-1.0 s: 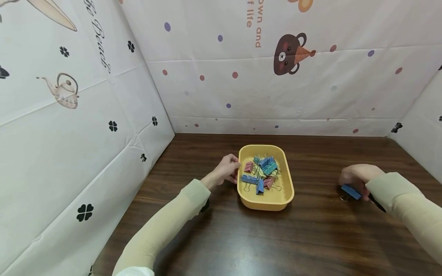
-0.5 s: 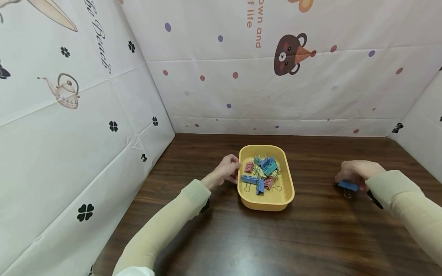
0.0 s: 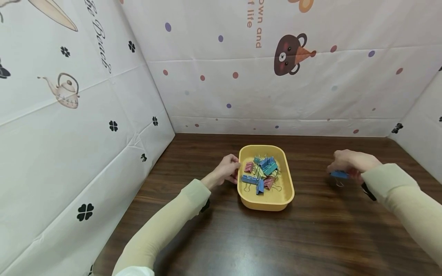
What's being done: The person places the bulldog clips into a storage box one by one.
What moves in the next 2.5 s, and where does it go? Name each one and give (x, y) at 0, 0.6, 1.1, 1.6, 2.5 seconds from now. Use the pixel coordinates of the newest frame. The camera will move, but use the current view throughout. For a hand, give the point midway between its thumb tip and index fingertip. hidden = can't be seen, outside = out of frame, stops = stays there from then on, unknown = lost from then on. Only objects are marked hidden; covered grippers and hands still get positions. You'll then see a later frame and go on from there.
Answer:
blue bulldog clip: (339, 176) (327, 167) (309, 163) (290, 169) (272, 185)
right hand: (337, 171) (324, 163) (305, 156) (286, 163) (269, 168)

